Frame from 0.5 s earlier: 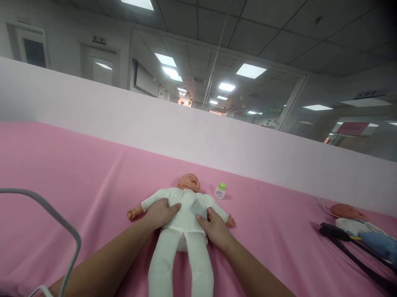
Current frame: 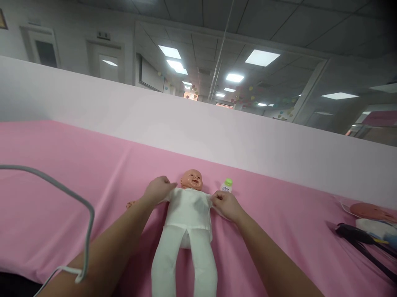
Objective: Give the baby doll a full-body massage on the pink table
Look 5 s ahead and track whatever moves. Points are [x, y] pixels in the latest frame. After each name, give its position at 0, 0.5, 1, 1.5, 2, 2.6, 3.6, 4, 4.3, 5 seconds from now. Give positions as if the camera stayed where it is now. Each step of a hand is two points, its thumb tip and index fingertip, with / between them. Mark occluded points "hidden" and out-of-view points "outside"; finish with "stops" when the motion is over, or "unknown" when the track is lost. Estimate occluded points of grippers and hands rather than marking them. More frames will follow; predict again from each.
left hand: [175, 184]/[169, 188] [193, 172]/[191, 172] [196, 176]/[191, 171] [192, 173]/[191, 171] [196, 177]/[192, 174] [190, 177]/[191, 173] [193, 174]/[193, 174] stops
right hand: [212, 198]/[215, 205] [203, 172]/[200, 171] [196, 176]/[200, 173] [202, 176]/[202, 173] [198, 178]/[201, 174] [202, 178]/[202, 173] [200, 176]/[201, 173] [201, 179]/[201, 173] [200, 179]/[202, 173] [201, 175]/[201, 174]

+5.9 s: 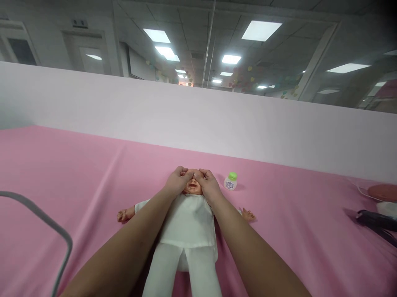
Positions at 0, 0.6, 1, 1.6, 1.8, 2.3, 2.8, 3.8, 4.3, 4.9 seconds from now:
left hand: [192, 172]/[190, 173] [192, 172]/[190, 172] [195, 174]/[190, 171] [188, 173]/[189, 172] [189, 176]/[189, 172] [192, 172]/[190, 174] [189, 176]/[188, 172] [187, 173]/[188, 172] [194, 188]/[188, 166] [194, 192]/[189, 166]
right hand: [195, 174]/[198, 169] [197, 173]/[199, 170] [196, 174]/[199, 170] [200, 177]/[200, 169] [198, 177]/[200, 169] [197, 173]/[199, 171] [200, 177]/[200, 169] [201, 179]/[201, 169] [193, 193]/[204, 166] [193, 192]/[202, 167]

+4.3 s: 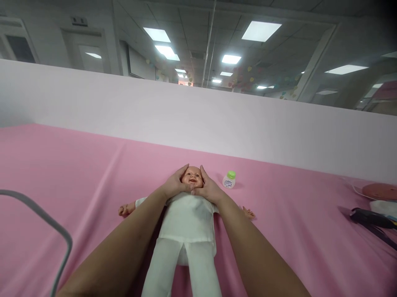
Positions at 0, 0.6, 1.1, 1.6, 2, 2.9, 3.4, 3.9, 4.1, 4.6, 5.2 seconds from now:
left hand: [193, 186]/[187, 165] [193, 190]/[189, 165] [187, 177]/[188, 168] [192, 185]/[188, 166] [194, 185]/[186, 167] [192, 185]/[186, 167] [189, 178]/[189, 167] [186, 172]/[187, 168] [191, 180]/[187, 168] [191, 183]/[187, 168] [185, 174]/[186, 169]
right hand: [192, 191]/[203, 165] [192, 190]/[201, 166] [199, 181]/[201, 167] [196, 182]/[200, 167] [195, 184]/[199, 167] [193, 187]/[198, 167] [197, 183]/[199, 168] [203, 180]/[200, 170] [197, 183]/[199, 169] [194, 184]/[198, 168] [201, 178]/[199, 170]

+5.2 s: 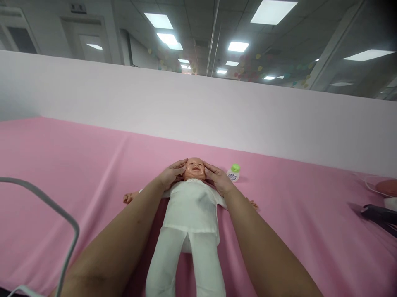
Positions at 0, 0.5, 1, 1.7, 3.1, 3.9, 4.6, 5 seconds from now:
left hand: [188, 167]/[189, 161] [196, 175]/[189, 160] [190, 170]/[189, 160] [196, 177]/[188, 160] [195, 175]/[190, 159] [188, 161]/[188, 158] [233, 154]/[233, 161] [230, 158]/[240, 169]
right hand: [205, 170]/[203, 162] [195, 177]/[202, 162] [204, 171]/[202, 161] [195, 178]/[202, 161] [195, 176]/[202, 161] [205, 174]/[203, 162] [241, 158]/[237, 151] [235, 170]/[233, 161]

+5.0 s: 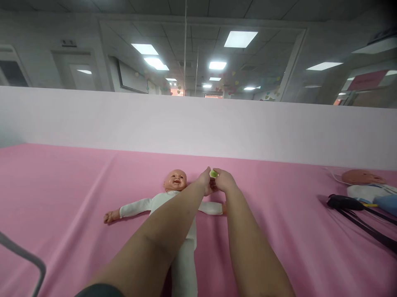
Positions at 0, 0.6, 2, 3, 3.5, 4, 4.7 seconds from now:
left hand: [209, 168]/[219, 177] [191, 163]/[200, 172] [124, 216]/[154, 217] [135, 231]/[161, 228] [128, 222]/[158, 219] [146, 257]/[154, 241] [147, 254]/[163, 246]
right hand: [214, 178]/[212, 169] [209, 171]/[208, 164] outside/[124, 269] outside/[120, 276] outside/[117, 285] [160, 294]/[166, 242] [175, 221]/[181, 201]

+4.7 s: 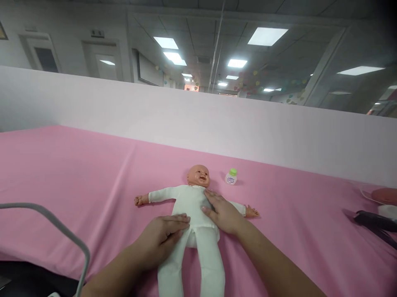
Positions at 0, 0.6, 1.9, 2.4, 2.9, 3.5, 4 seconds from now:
left hand: [182, 233]/[194, 229] [204, 207]/[207, 197] [190, 196]/[187, 187] [210, 246]/[219, 236] [194, 195]/[198, 188] [188, 190]/[189, 190] [186, 194]/[187, 188]
right hand: [202, 209]/[205, 192] [207, 222]/[211, 197] [208, 208]/[211, 194] [209, 209]/[211, 195] [209, 210]/[211, 195] [189, 241]/[184, 209] [204, 206]/[209, 192]

